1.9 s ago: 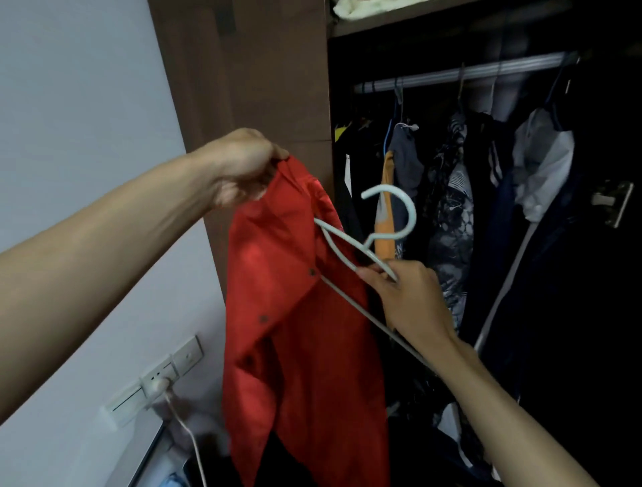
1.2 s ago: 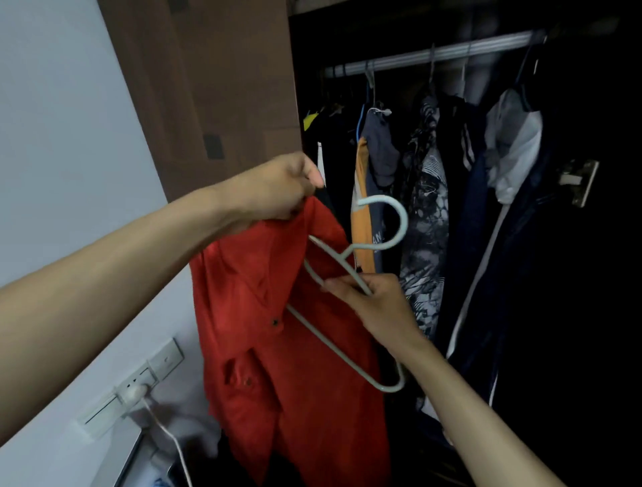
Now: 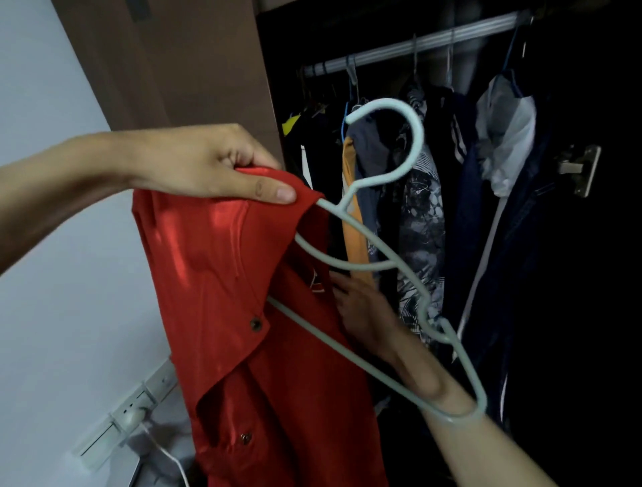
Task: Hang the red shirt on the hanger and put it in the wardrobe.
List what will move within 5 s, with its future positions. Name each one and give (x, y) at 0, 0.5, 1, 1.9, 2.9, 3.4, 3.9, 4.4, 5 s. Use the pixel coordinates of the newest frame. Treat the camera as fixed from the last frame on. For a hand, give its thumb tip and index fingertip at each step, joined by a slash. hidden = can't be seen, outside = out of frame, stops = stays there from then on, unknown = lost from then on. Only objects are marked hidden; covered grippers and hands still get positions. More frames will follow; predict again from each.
red satin jacket: (261, 336) (217, 341) (244, 345) (251, 335) (272, 321) (274, 326) (280, 325) (265, 334) (260, 336)
pale plastic hanger: (336, 251) (280, 242) (241, 236) (266, 177) (285, 167) (285, 171) (284, 173) (273, 180) (271, 177)
right hand: (331, 285)/(309, 293) (318, 340)/(317, 349) (315, 167)/(310, 198) (302, 347)/(284, 309) (268, 242)/(283, 241) (279, 252)/(289, 247) (283, 252)/(276, 255) (274, 272)/(277, 268) (271, 268)/(275, 254)

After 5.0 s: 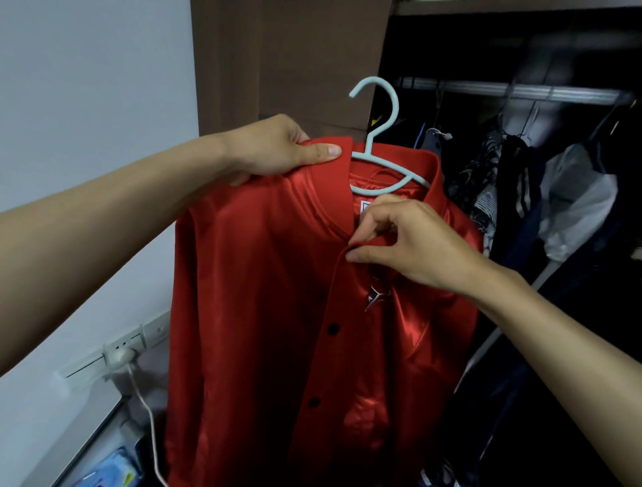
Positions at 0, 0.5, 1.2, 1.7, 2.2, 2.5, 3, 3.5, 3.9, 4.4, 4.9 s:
red satin jacket: (316, 321) (321, 322) (329, 320) (331, 322) (370, 341) (369, 342) (336, 332) (334, 353) (362, 406) (524, 448) (459, 290)
pale plastic hanger: (369, 176) (374, 178) (399, 195) (399, 198) (401, 223) (398, 215) (388, 195) (386, 210) (413, 254) outside (536, 165)
left hand: (338, 145)/(317, 175) (348, 149)/(327, 178) (349, 166)/(342, 194) (313, 168)/(293, 194) (348, 206)/(354, 205) (379, 209)/(383, 199) (368, 187)/(374, 179) (370, 198)/(377, 184) (401, 230)/(416, 217) (586, 251)/(583, 209) (466, 195)/(465, 171)
right hand: (346, 261)/(353, 249) (349, 260)/(358, 248) (410, 130)/(418, 139) (426, 135)/(422, 155) (401, 150)/(402, 168) (408, 136)/(404, 153) (421, 224)/(412, 211) (401, 214)/(389, 202) (417, 304)/(386, 300) (591, 301)/(536, 285) (452, 203)/(445, 208)

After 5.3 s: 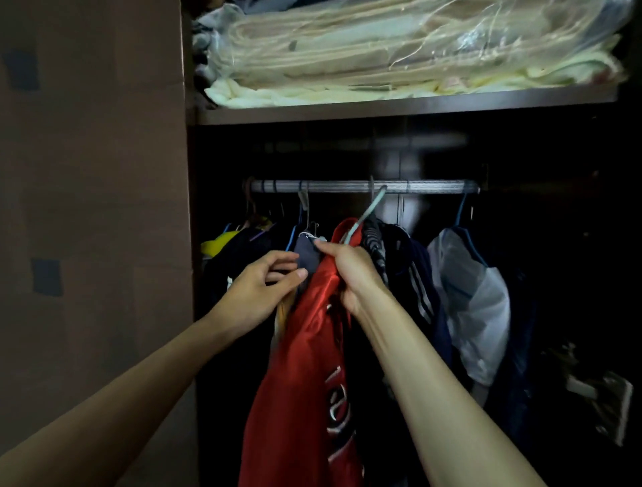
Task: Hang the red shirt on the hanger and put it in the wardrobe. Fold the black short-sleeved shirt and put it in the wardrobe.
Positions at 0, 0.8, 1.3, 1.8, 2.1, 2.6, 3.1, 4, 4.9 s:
red satin jacket: (306, 372) (330, 365) outside outside hidden hidden hidden hidden hidden
pale plastic hanger: (351, 233) (340, 221) (340, 265) hidden hidden hidden hidden hidden hidden
left hand: (304, 274)/(303, 259) (289, 279)/(284, 264) outside unknown
right hand: (311, 248)/(311, 253) (314, 241)/(326, 250) (282, 422)/(311, 379) unknown

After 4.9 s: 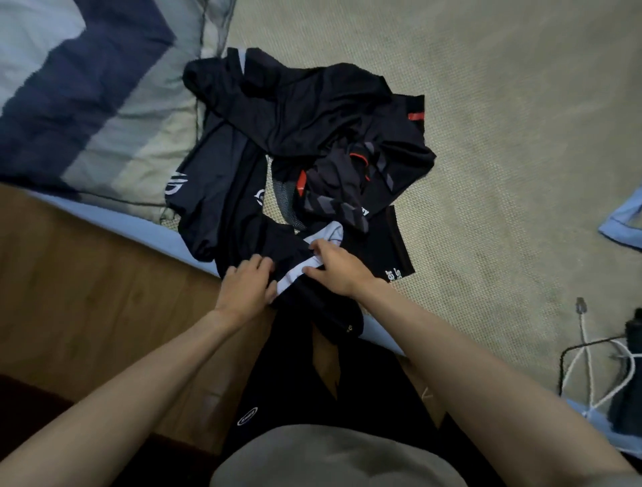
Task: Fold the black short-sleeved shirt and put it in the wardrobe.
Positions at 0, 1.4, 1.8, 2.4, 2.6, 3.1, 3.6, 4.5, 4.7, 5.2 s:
black jersey with yellow chevron: (256, 231) (259, 238) (260, 239) (259, 246) (255, 247) (356, 303) hidden hidden hidden hidden
left hand: (273, 282)/(267, 269) (328, 288)/(320, 293) (250, 262)/(255, 255) (236, 236)/(234, 239) (247, 202)/(244, 209) outside unknown
right hand: (303, 267)/(312, 247) (279, 225)/(293, 251) (282, 230)/(295, 251) (298, 247)/(324, 233) (266, 245)/(295, 206) (431, 217)/(509, 111) unknown

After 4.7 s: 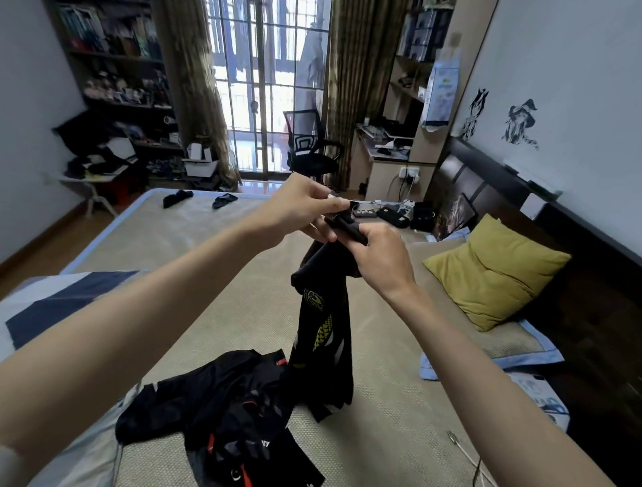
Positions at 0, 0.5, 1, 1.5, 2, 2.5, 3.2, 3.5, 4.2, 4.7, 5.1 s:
black jersey with yellow chevron: (324, 316) (332, 334) (348, 343) (360, 373) (335, 351) (345, 363) (325, 362) (335, 368) (377, 330) (375, 374) (347, 394)
left hand: (348, 203)/(345, 214) (313, 303)/(319, 273) (352, 309)/(364, 304) (355, 276)/(357, 280) (332, 292)/(350, 281) (321, 320)/(306, 313) (330, 294)/(318, 278) (303, 285)/(266, 284) (343, 244)/(331, 250) (384, 283)/(371, 293) (317, 299)/(324, 275)
right hand: (336, 228)/(343, 246) (368, 219)/(364, 230) (401, 231)/(394, 241) (416, 315)/(435, 303) (359, 278)/(359, 279) (403, 296)/(408, 297) (341, 310)/(376, 337) (377, 283)/(405, 309) (424, 255)/(439, 268) (378, 326)/(392, 318) (391, 375)/(377, 371)

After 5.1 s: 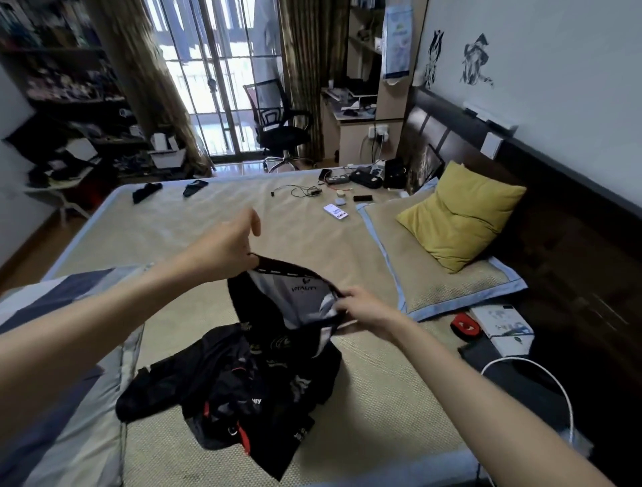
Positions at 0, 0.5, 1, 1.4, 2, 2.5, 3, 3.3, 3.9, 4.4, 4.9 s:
black jersey with yellow chevron: (293, 336) (307, 320) (310, 331) (304, 304) (311, 313) (351, 413) (352, 350) (333, 329) (327, 325) stops
left hand: (253, 256)/(255, 233) (226, 229)/(240, 243) (252, 223)/(242, 234) (231, 152)/(227, 166) (233, 157)/(226, 175) (325, 279)/(307, 292) (317, 318)/(313, 320) (308, 283)/(304, 287) (299, 264)/(294, 277) (297, 258)/(290, 270) (312, 295)/(305, 283)
right hand: (337, 316)/(323, 313) (370, 244)/(352, 235) (383, 231)/(372, 226) (383, 160)/(378, 174) (436, 163)/(424, 183) (457, 291)/(457, 310) (375, 316)/(385, 327) (351, 278)/(353, 285) (339, 264)/(344, 269) (331, 263)/(344, 265) (328, 299)/(332, 285)

